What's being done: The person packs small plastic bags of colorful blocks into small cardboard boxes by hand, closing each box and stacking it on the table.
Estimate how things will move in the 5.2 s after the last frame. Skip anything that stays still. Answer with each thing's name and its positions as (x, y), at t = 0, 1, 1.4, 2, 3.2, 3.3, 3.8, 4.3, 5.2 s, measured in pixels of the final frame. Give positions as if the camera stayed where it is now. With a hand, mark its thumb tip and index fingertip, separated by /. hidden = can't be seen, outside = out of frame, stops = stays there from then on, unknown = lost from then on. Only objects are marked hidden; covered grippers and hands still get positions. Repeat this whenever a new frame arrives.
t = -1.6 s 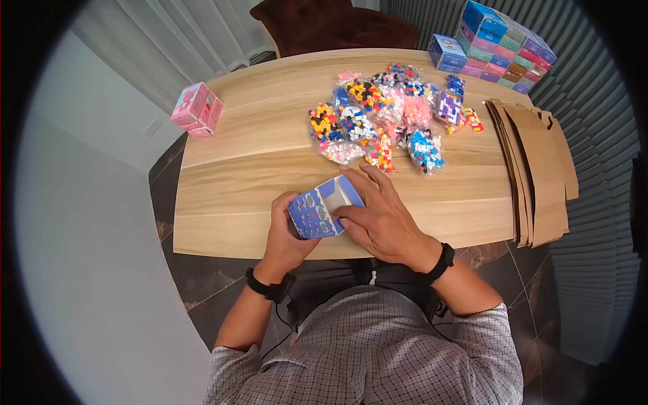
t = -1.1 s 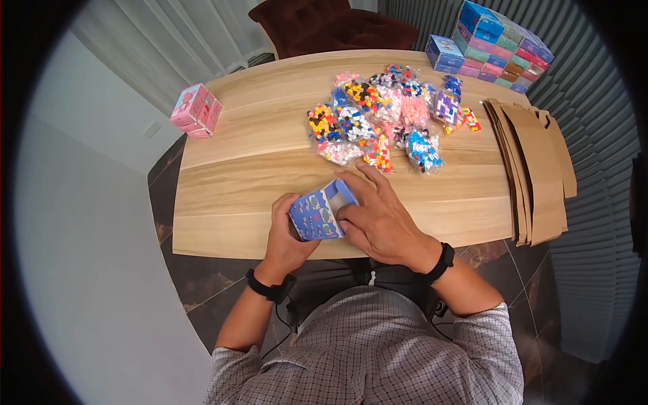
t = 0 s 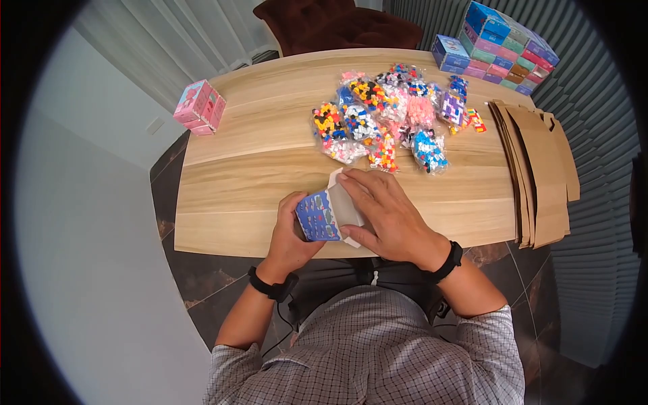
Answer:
bag of yellow, black and red blocks: (370, 94) (368, 94) (372, 94) (347, 199) (339, 204) (339, 203) hidden hidden hidden
right hand: (349, 229)/(343, 178) (370, 111)/(385, 84) (374, 112)/(384, 84) (368, 214)/(350, 184) (348, 216)/(343, 172) (346, 212)/(348, 167) (341, 216)/(342, 182) (333, 229)/(343, 182) (335, 232)/(341, 191)

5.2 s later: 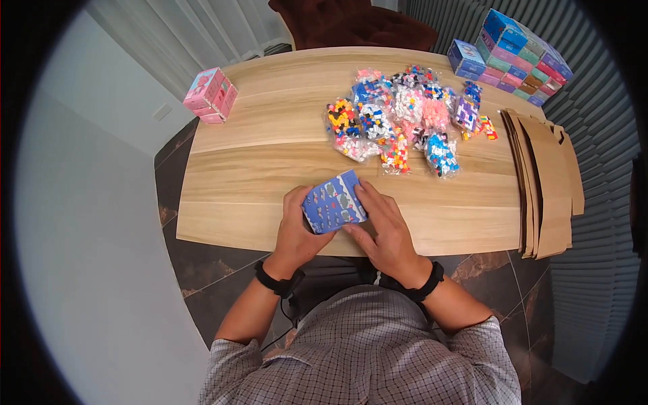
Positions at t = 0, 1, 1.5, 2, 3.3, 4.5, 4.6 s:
blue patterned cardboard box: (334, 202) (336, 201) (248, 131) (269, 127) (335, 189) (195, 88) (191, 84)
left hand: (336, 225)/(310, 187) (334, 227)/(310, 183) (257, 156)/(225, 132) (275, 158)/(241, 121) (330, 229)/(313, 174) (203, 102)/(172, 96) (197, 96)/(170, 94)
right hand: (346, 229)/(356, 188) (352, 228)/(364, 186) (400, 221)/(403, 198) (397, 212)/(398, 192) (381, 202)/(378, 185) (403, 225)/(405, 205) (400, 224)/(403, 207)

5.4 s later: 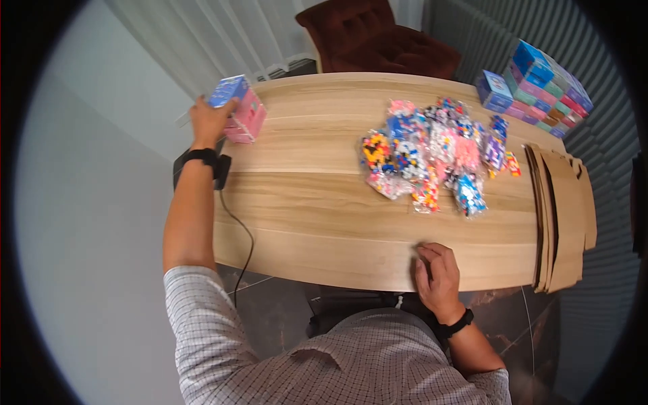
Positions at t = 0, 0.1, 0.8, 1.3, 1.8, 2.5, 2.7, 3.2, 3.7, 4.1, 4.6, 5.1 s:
light blue cartoon cardboard box: (495, 87) (495, 87) (495, 87) (495, 87) (495, 87) (495, 87) (495, 87) (495, 85) (486, 84) (423, 172) (387, 248) (375, 250)
left hand: (232, 100)/(200, 95) (236, 89)/(217, 76) (475, 384)/(511, 383) (474, 385)/(510, 379) (417, 312)/(427, 295) (356, 251)/(347, 260) (356, 250)/(346, 259) (356, 249)/(348, 255) (356, 248)/(347, 256) (359, 263)/(337, 218) (373, 278)/(365, 226) (367, 266)/(353, 220)
right hand: (420, 262)/(422, 251) (420, 262)/(423, 250) (421, 265)/(424, 252) (422, 266)/(425, 253) (426, 265)/(428, 251) (508, 152)/(514, 139) (502, 117)/(517, 107) (489, 97)/(512, 96) (490, 91)/(509, 90) (451, 208)/(457, 156) (426, 268)/(421, 226) (415, 272)/(402, 262)

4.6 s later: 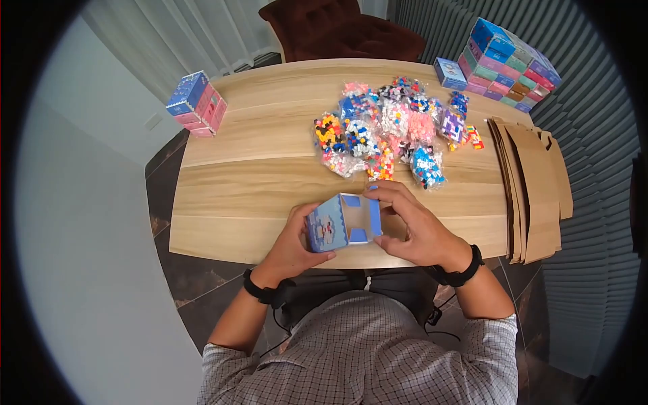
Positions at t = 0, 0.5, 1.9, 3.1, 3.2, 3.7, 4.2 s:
red and yellow striped block pack: hidden hidden (482, 135) (474, 165) (444, 185) (362, 226) (346, 228)
left hand: (333, 256)/(320, 205) (326, 245)/(307, 200) stops
right hand: (380, 239)/(369, 196) (370, 244)/(354, 235) (478, 135)/(487, 125) (479, 179)/(488, 159) (456, 201)/(463, 172) (376, 239)/(375, 216) (388, 226)/(395, 187)

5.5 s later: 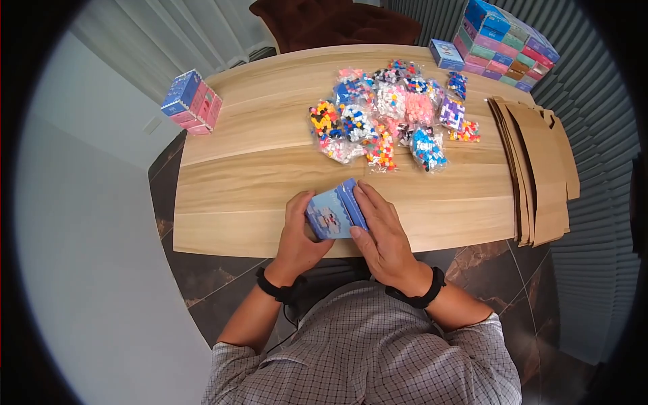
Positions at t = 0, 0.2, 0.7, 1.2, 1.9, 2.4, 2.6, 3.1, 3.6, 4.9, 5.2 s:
light blue cartoon cardboard box: (335, 211) (335, 210) (336, 211) (309, 185) (165, 83) (173, 83) stops
left hand: (332, 235)/(312, 192) (331, 235)/(312, 192) (331, 235)/(311, 192) (311, 216)/(282, 176) (173, 91)/(147, 94) (181, 95)/(152, 92) (181, 94)/(152, 92) (181, 95)/(153, 92) (181, 95)/(150, 95) (305, 222)/(304, 216) (304, 222)/(304, 215)
right hand: (353, 232)/(358, 191) (349, 235)/(357, 192) (345, 241)/(349, 200) (398, 221)/(406, 189) (398, 216)/(402, 198) (397, 215)/(399, 199) (397, 216)/(399, 201) (397, 217)/(399, 202) (396, 217)/(397, 202) (458, 73)/(471, 63) (444, 66)/(460, 57)

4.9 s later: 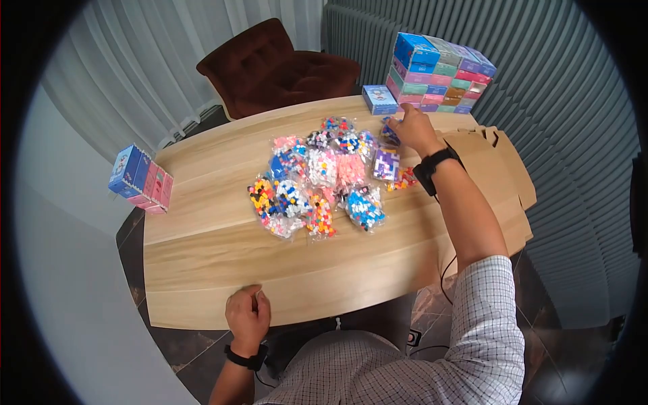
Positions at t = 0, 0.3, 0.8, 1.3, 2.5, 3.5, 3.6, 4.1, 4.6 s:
light blue cartoon cardboard box: (380, 99) (380, 99) (376, 96) (312, 116) (278, 294) (278, 284) stops
bag of blue and white blocks: (364, 209) (364, 209) (364, 209) (364, 209) (364, 209) (360, 227) (356, 246) (292, 283) (298, 282)
left hand: (261, 296)/(259, 290) (260, 295)/(259, 289) (260, 295)/(259, 290) (266, 300)/(249, 283) (289, 310)/(257, 277) (285, 304)/(253, 271) stops
right hand: (390, 120)/(402, 105) (377, 114)/(393, 100) (373, 109)/(390, 101) (333, 139)/(343, 109) (316, 296)/(307, 273) (378, 231)/(365, 220) (370, 244)/(358, 234) (293, 299)/(296, 284) (308, 284)/(300, 266)

